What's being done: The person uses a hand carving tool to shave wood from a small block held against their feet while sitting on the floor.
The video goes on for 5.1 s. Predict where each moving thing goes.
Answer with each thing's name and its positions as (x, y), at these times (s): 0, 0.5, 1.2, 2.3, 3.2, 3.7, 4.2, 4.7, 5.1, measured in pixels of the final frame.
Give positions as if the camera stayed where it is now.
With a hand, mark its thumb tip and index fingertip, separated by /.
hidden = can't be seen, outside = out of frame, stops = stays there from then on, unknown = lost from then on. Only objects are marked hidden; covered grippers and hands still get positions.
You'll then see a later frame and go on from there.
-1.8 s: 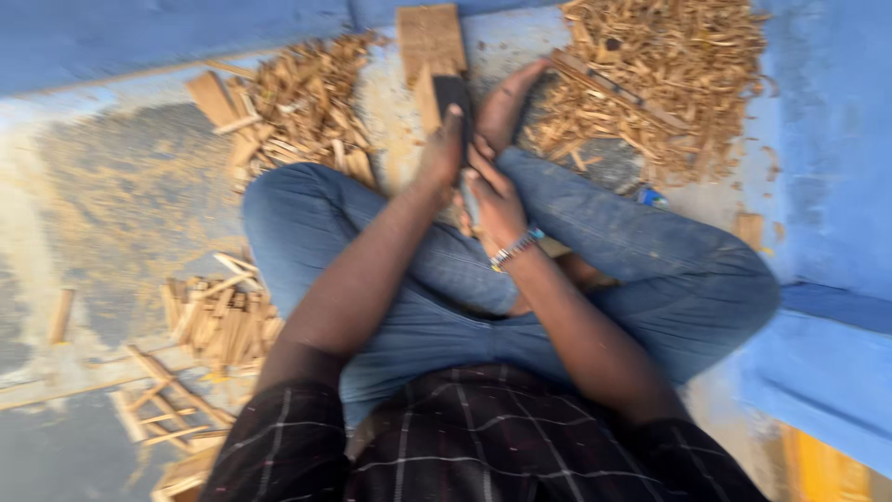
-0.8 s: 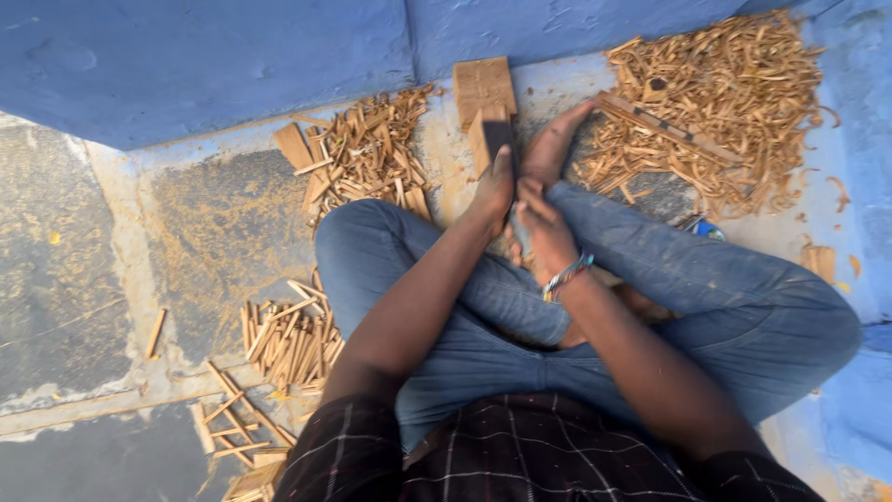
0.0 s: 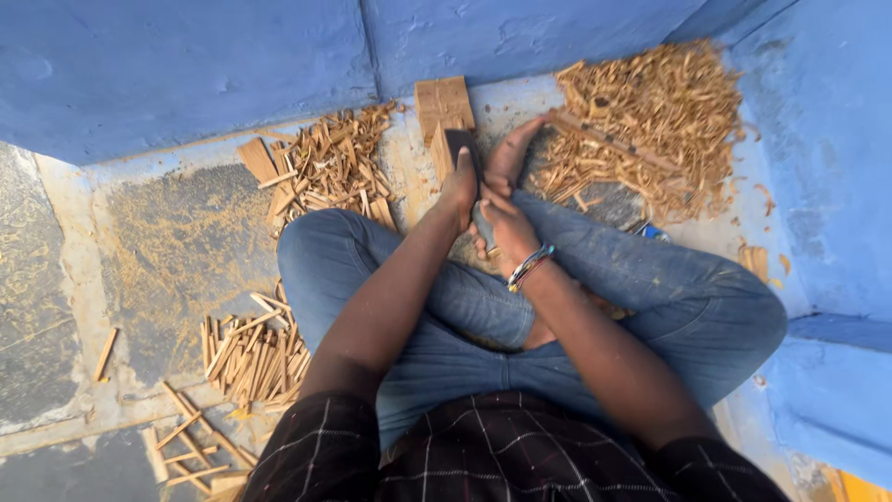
wide flat chisel with grey handle: (474, 185) (477, 191) (481, 223) (476, 224) (483, 200) (486, 182) (536, 195) (525, 202) (509, 212)
left hand: (461, 152)/(492, 182) (465, 151)/(510, 164) (489, 198)/(492, 208) (463, 192)/(462, 161) (477, 169)/(471, 133) (482, 169)/(477, 117) (460, 192)/(466, 127) (470, 189)/(448, 117) (479, 186)/(448, 116)
right hand: (482, 205)/(472, 192) (486, 211)/(478, 189) (495, 241)/(490, 218) (483, 241)/(478, 218) (492, 207)/(483, 188) (494, 195)/(488, 178) (540, 213)/(541, 190) (532, 223)/(530, 197) (514, 234)/(512, 207)

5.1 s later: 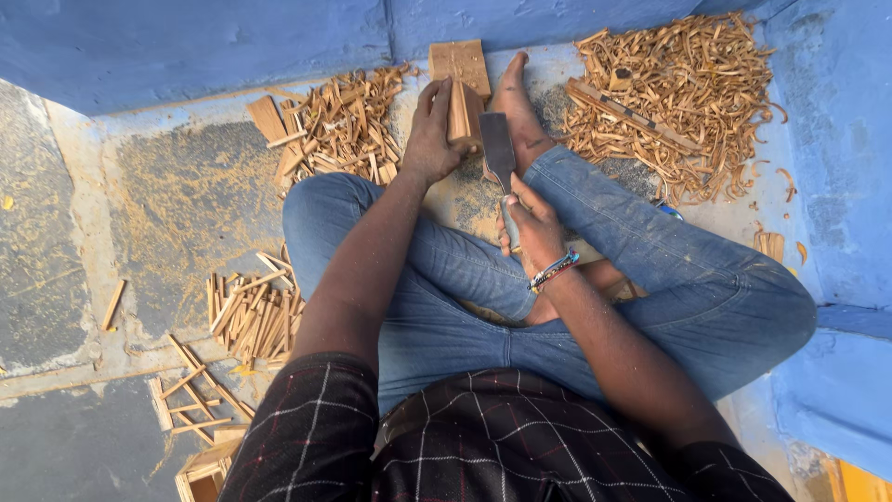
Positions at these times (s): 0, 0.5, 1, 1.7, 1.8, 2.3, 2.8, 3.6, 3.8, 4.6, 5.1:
wide flat chisel with grey handle: (505, 179) (497, 193) (487, 198) (480, 198) (480, 197) (509, 182) (509, 179) (521, 169) (530, 178) (513, 168) (512, 172)
small wooden block workpiece: (463, 114) (466, 117) (465, 108) (465, 108) (465, 108) (462, 108) (462, 114) (447, 164) (454, 159) (468, 112) (472, 113)
left hand: (476, 152)/(447, 75) (469, 146)/(445, 80) (463, 142)/(452, 158) (474, 146)/(475, 141) (475, 145)/(476, 141) (478, 125)/(429, 89) (471, 140)/(464, 67) (439, 194)/(437, 132) (449, 194)/(427, 137) (490, 110)/(427, 84) (474, 155)/(446, 84)
right hand: (508, 200)/(508, 174) (499, 213)/(503, 189) (488, 224)/(491, 199) (484, 218)/(485, 197) (484, 220)/(485, 197) (505, 203)/(510, 181) (507, 198)/(511, 176) (520, 190)/(526, 171) (523, 191)/(530, 172) (507, 193)/(516, 167) (509, 194)/(516, 169)

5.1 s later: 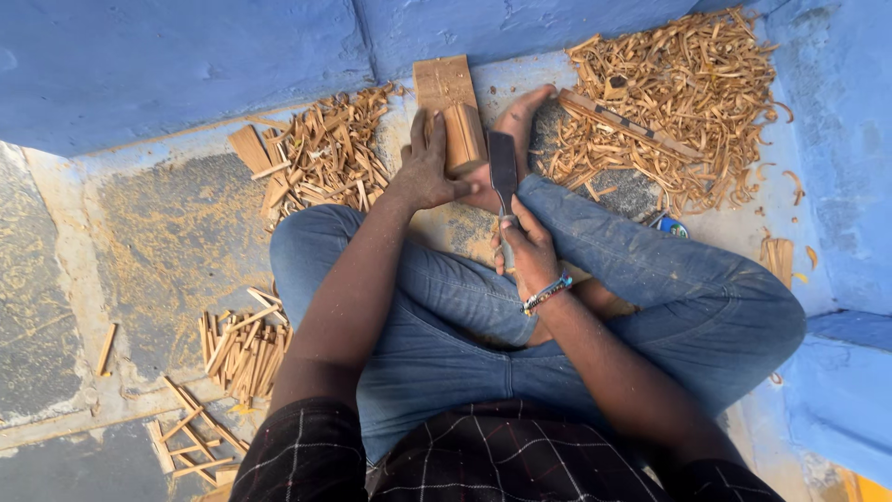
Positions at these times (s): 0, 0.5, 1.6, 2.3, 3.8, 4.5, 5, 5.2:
wide flat chisel with grey handle: (505, 199) (508, 202) (497, 209) (505, 195) (490, 168) (491, 164) (482, 131) (493, 149)
small wooden block workpiece: (461, 138) (450, 143) (451, 148) (454, 130) (438, 69) (439, 72) (435, 69) (440, 76)
left hand: (466, 182)/(432, 111) (451, 184)/(431, 116) (456, 183)/(442, 115) (461, 165)/(454, 109) (461, 114)/(445, 54) (470, 112)/(447, 52) (477, 123)/(437, 48) (464, 110)/(439, 53)
right hand: (502, 223)/(508, 194) (502, 228)/(510, 197) (498, 239)/(499, 220) (505, 237)/(513, 194) (495, 215)/(499, 170) (493, 205)/(496, 163) (488, 176)/(491, 137) (492, 181)/(496, 141)

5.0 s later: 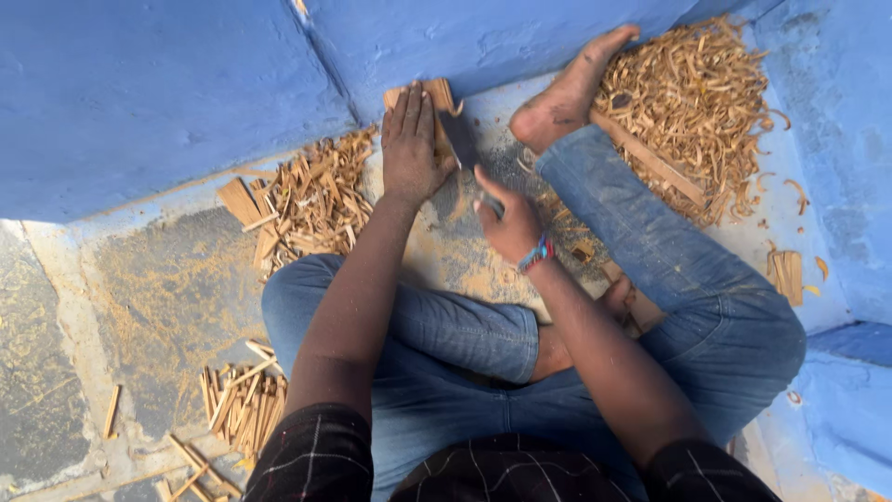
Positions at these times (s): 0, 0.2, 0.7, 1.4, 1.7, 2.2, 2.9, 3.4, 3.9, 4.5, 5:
wide flat chisel with grey handle: (471, 167) (482, 184) (468, 147) (517, 214) (509, 201) (504, 206) (491, 244) (494, 251) stops
small wooden block workpiece: (424, 112) (429, 117) (424, 114) (439, 129) (441, 135) (445, 181) stops
left hand: (466, 160)/(425, 93) (453, 147)/(427, 96) (435, 143)/(428, 99) (452, 163)/(436, 100) (441, 170)/(434, 117) (447, 219)/(437, 162) (450, 216)/(443, 154) (470, 216)/(469, 241) (475, 216)/(478, 223) (473, 218)/(470, 231) (472, 218)/(471, 228)
right hand: (478, 209)/(479, 172) (482, 214)/(484, 176) (469, 192)/(474, 153) (518, 255)/(520, 220) (509, 242)/(512, 204) (501, 242)/(505, 208) (493, 281)/(497, 240) (497, 288)/(502, 247) (497, 292)/(502, 249) stops

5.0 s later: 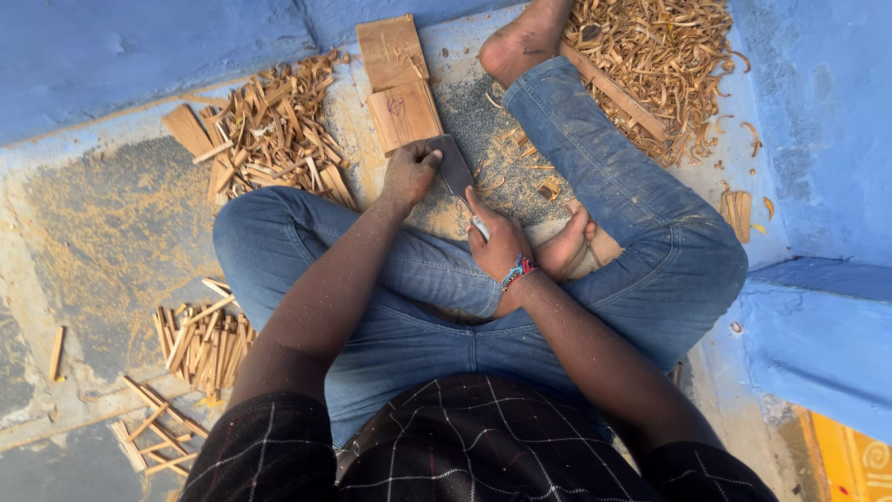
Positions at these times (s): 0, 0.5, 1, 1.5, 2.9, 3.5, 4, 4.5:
wide flat chisel with grey handle: (463, 191) (464, 193) (463, 189) (487, 167) (449, 165) (442, 147) (451, 184) (444, 179)
left hand: (438, 152)/(437, 163) (447, 143)/(400, 91) (451, 153)/(400, 96) (395, 146)/(401, 101) (423, 149)/(432, 113) (392, 140)/(386, 108) (405, 140)/(399, 113) (401, 141)/(396, 115)
right hand: (471, 230)/(470, 186) (468, 229)/(469, 188) (463, 211)/(462, 169) (489, 205)/(489, 174) (452, 203)/(452, 164) (443, 188)/(440, 149) (454, 211)/(449, 172) (450, 218)/(446, 181)

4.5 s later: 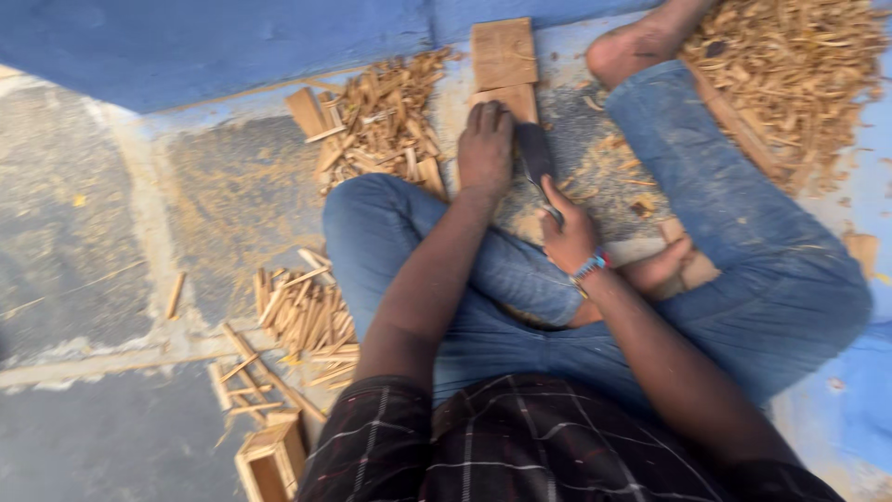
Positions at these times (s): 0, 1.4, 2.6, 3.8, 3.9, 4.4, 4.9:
wide flat chisel with grey handle: (541, 180) (541, 162) (548, 158) (559, 154) (563, 149) (561, 158) (574, 159)
small wooden block workpiece: (507, 117) (499, 124) (508, 111) (518, 98) (524, 104) (517, 111) (528, 110)
left hand: (503, 139)/(503, 112) (502, 137)/(509, 118) (504, 136)/(512, 108) (510, 115)/(507, 97) (519, 121)/(514, 95) (506, 126)/(502, 83) (515, 144)/(519, 86)
right hand: (541, 220)/(543, 183) (542, 198)/(541, 160) (544, 187)/(552, 147) (558, 183)/(554, 153) (564, 186)/(562, 154) (562, 188)/(565, 152) (574, 199)/(583, 159)

